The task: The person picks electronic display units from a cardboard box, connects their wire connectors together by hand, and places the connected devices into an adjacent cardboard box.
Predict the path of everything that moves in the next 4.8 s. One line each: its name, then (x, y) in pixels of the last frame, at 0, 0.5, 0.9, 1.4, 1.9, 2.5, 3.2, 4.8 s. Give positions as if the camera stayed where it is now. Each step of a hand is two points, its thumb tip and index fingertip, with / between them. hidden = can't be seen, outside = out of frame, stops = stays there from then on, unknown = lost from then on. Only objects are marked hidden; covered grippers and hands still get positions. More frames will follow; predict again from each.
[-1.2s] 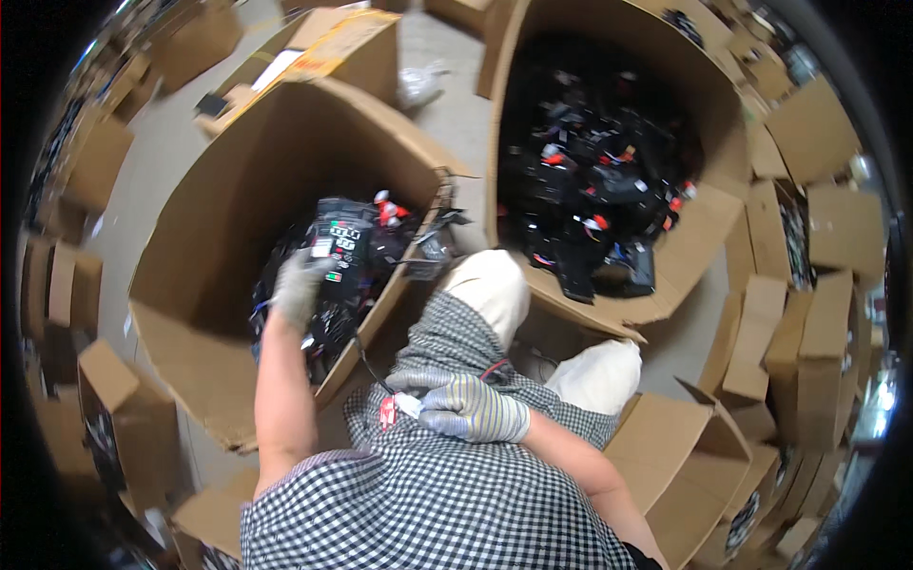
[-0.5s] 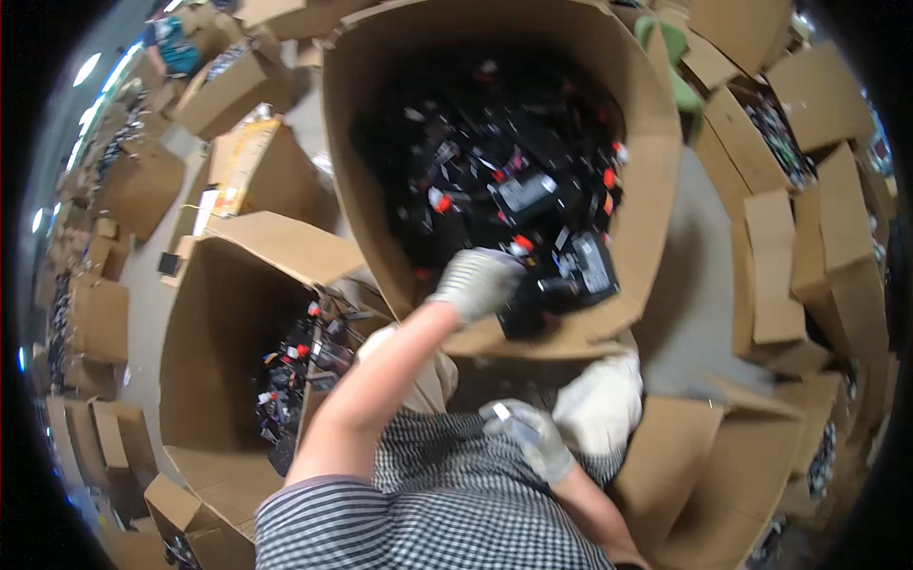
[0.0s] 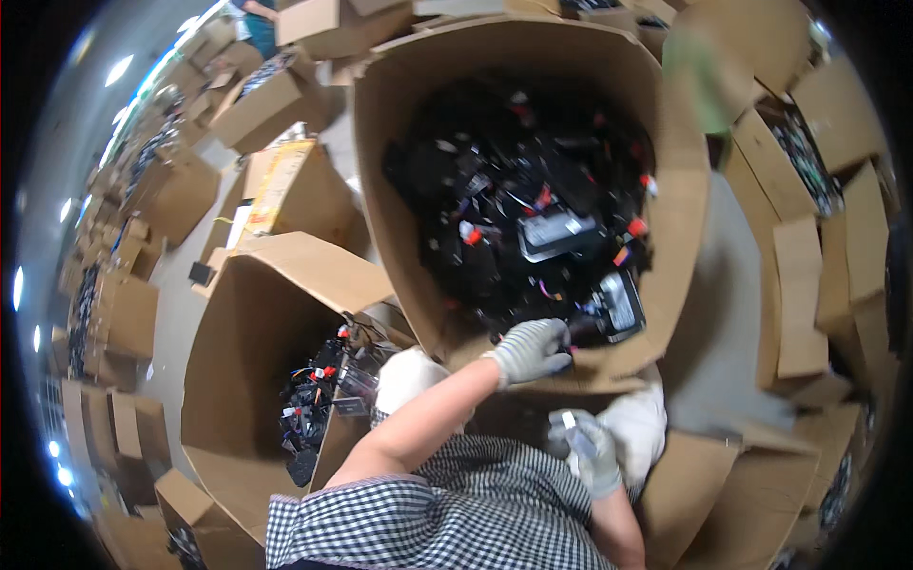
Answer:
black display unit with wires: (548, 352) (560, 361) (549, 380) (540, 371) (550, 357) (387, 296) hidden hidden
cable with white connector: (569, 422) (557, 450) (542, 463) (524, 477) (495, 499) (483, 506) (590, 464) (587, 332)
left hand: (563, 359)/(560, 343) (507, 474)/(516, 452) (502, 469)/(518, 460) (506, 471)/(515, 468) (535, 365)/(534, 353) (363, 339)/(381, 309) (456, 417)/(461, 401) (542, 376)/(551, 363)
right hand: (569, 431)/(555, 432) (556, 457)/(541, 455) (533, 479)/(542, 478) (524, 485)/(525, 476) (494, 508)/(494, 499) (476, 515)/(472, 511) (584, 479)/(580, 463) (595, 332)/(579, 338)

